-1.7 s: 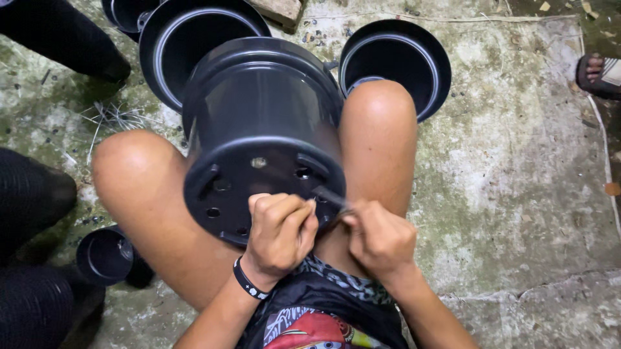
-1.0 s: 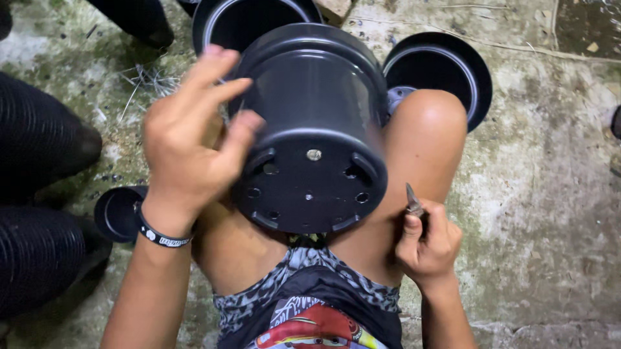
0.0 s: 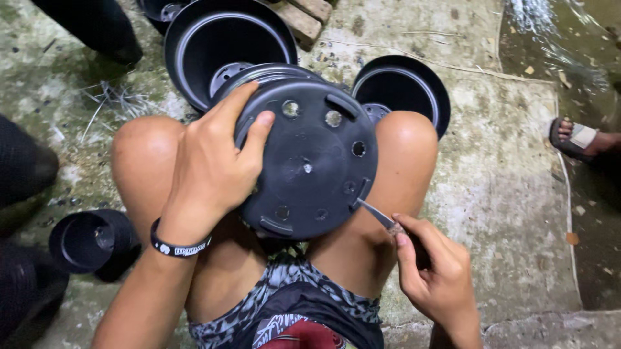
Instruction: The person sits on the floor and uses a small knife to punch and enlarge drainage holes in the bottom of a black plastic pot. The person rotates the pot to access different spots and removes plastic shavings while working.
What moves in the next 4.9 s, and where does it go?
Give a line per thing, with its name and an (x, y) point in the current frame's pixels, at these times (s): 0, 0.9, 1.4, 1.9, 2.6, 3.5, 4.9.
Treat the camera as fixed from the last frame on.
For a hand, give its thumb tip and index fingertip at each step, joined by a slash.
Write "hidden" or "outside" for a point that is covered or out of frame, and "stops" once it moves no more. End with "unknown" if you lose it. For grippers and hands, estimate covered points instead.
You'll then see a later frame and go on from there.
small knife: (394, 228) (384, 225) (374, 202) (371, 197) (368, 194) hidden hidden
left hand: (267, 113)/(254, 82) (271, 143)/(256, 106) (271, 145)/(256, 108) (271, 146)/(257, 110) (269, 146)/(254, 110) stops
right hand: (402, 233)/(400, 218) (386, 238)/(387, 215) (375, 213)/(377, 206) (389, 212)/(388, 206) (378, 208)/(385, 195) (391, 197)/(381, 178) (390, 205)/(395, 190)

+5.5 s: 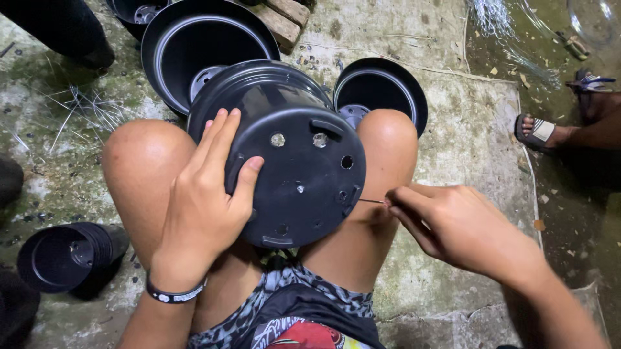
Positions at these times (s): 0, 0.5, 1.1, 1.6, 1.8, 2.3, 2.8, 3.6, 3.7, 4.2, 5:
black plastic pot: (278, 153) (290, 157) (290, 153) (279, 153) (281, 154) (278, 151) (278, 152) (280, 152) (279, 151) (286, 153) (292, 161)
small knife: (384, 203) (384, 219) (361, 207) (354, 208) (360, 215) (362, 214) (359, 214) (356, 217) (351, 211) (364, 222) (361, 223)
left hand: (256, 159)/(234, 112) (254, 153)/(243, 114) (255, 154)/(247, 116) (252, 152)/(240, 114) (252, 153)/(239, 116) (252, 152)/(237, 115) (253, 154)/(238, 117) (252, 152)/(238, 117) (254, 153)/(237, 116) (267, 151)/(247, 99) (328, 142)/(346, 122)
right hand: (399, 218)/(394, 202) (394, 235)/(386, 207) (394, 243)/(366, 196) (355, 220)/(358, 202) (363, 232)/(366, 210) (365, 230)/(370, 209) (359, 226)/(367, 214) (356, 230)/(367, 213) (350, 222)/(361, 220) (363, 231)/(365, 212) (360, 233)/(363, 212)

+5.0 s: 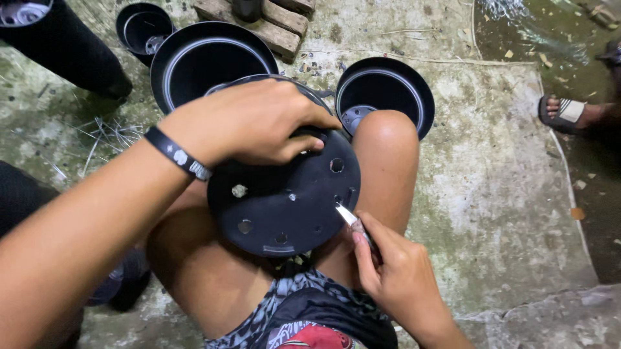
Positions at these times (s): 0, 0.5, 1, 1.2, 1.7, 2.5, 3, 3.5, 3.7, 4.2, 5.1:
black plastic pot: (281, 170) (295, 163) (293, 169) (290, 168) (285, 169) (283, 167) (281, 168) (282, 166) (282, 169) (284, 165) (289, 172)
small knife: (357, 226) (369, 187) (365, 199) (353, 189) (362, 201) (359, 203) (348, 195) (350, 201) (345, 194) (348, 197) (333, 190)
left hand: (314, 148)/(333, 126) (282, 159)/(285, 119) (266, 188)/(260, 153) (270, 190)/(262, 156) (265, 188)/(257, 155) (266, 189)/(256, 155) (264, 188)/(254, 153) (262, 187)/(254, 152) (263, 187)/(255, 152) (262, 188)/(253, 152) (269, 197)/(241, 152)
right hand: (356, 236)/(359, 214) (370, 201)/(375, 172) (367, 219)/(374, 189) (356, 207)/(360, 178) (361, 216)/(368, 190) (358, 215)/(362, 194) (348, 208)/(355, 186) (347, 213)/(354, 190) (346, 209)/(353, 188) (346, 208)/(351, 183) (334, 203)/(338, 179)

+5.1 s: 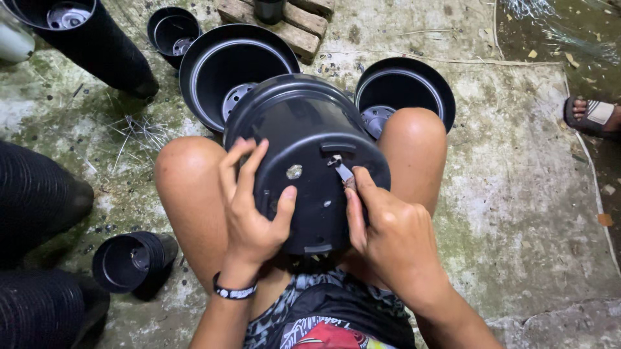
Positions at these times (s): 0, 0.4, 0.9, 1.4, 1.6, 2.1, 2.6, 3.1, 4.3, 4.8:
black plastic pot: (307, 163) (307, 180) (293, 166) (294, 164) (293, 161) (297, 163) (300, 161) (298, 167) (308, 172) (303, 179)
small knife: (349, 180) (349, 181) (355, 185) (356, 190) (357, 194) (347, 184) (349, 192) (340, 186) (376, 196) (376, 212)
left hand: (287, 187)/(260, 143) (282, 190)/(268, 154) (291, 201)/(270, 169) (293, 204)/(271, 175) (291, 203)/(268, 173) (293, 204)/(270, 174) (291, 203)/(268, 172) (290, 203)/(267, 173) (295, 156)/(292, 152) (351, 152)/(354, 99)
right hand: (350, 194)/(355, 169) (351, 193)/(355, 167) (356, 200)/(359, 175) (356, 200)/(357, 181) (354, 201)/(355, 185) (346, 195)/(348, 181) (348, 201)/(350, 181) (341, 197)/(342, 181) (375, 210)/(376, 192) (375, 224)/(375, 203)

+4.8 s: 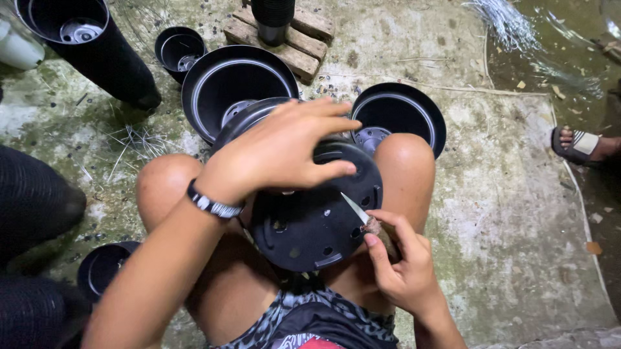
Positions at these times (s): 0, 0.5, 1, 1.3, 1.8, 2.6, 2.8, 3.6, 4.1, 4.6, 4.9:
black plastic pot: (303, 186) (315, 180) (317, 150) (316, 150) (310, 146) (312, 151) (309, 153) (299, 143) (297, 140) (298, 143) (303, 141)
small knife: (370, 224) (418, 232) (422, 174) (431, 136) (415, 185) (367, 240) (374, 244) (373, 234) (369, 235) (366, 236) (379, 246)
left hand: (350, 163)/(355, 115) (312, 130)/(321, 100) (279, 194)/(249, 150) (328, 249)/(271, 206) (313, 229)/(245, 162) (326, 242)/(317, 172) (350, 244)/(335, 196) (354, 223)/(361, 206) (347, 222)/(365, 210) (350, 222)/(356, 206) (354, 230)/(356, 210)
right hand: (369, 236)/(370, 216) (409, 239)/(409, 227) (417, 178)/(409, 148) (425, 145)/(415, 147) (410, 190)/(410, 180) (371, 254)/(368, 228) (384, 265)/(377, 235) (389, 269)/(381, 229) (380, 263)/(371, 227) (370, 249)/(366, 224) (378, 252)/(373, 229)

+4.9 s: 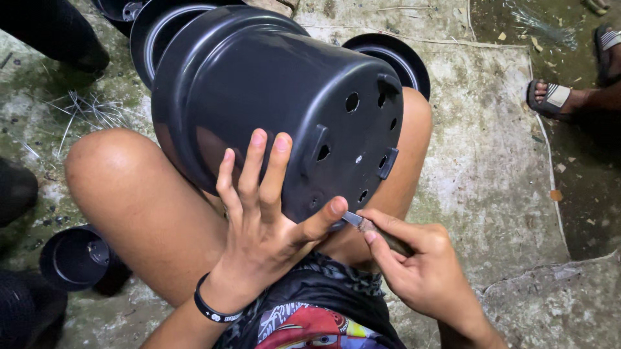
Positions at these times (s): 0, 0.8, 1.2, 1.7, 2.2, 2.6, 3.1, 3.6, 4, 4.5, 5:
black plastic pot: (277, 114) (284, 111) (284, 114) stops
small knife: (368, 227) (356, 225) (353, 229) (351, 231) (350, 232) (351, 236) (347, 234) (346, 234) (350, 239) (346, 241) (346, 245)
left hand: (341, 213)/(345, 195) (338, 209)/(344, 198) (335, 214)/(347, 206) (341, 229)/(340, 210) (341, 223)/(344, 206) (335, 222)/(341, 207) (347, 239)/(338, 212) (347, 234)/(340, 209) (333, 222)/(340, 211) (329, 218)/(337, 212) (333, 219)/(331, 214)
right hand: (367, 233)/(361, 209) (361, 230)/(352, 214) (362, 236)/(351, 230) (359, 233)/(343, 247) (356, 235)/(344, 239) (356, 237)/(343, 249) (355, 233)/(344, 254) (355, 238)/(343, 256) stops

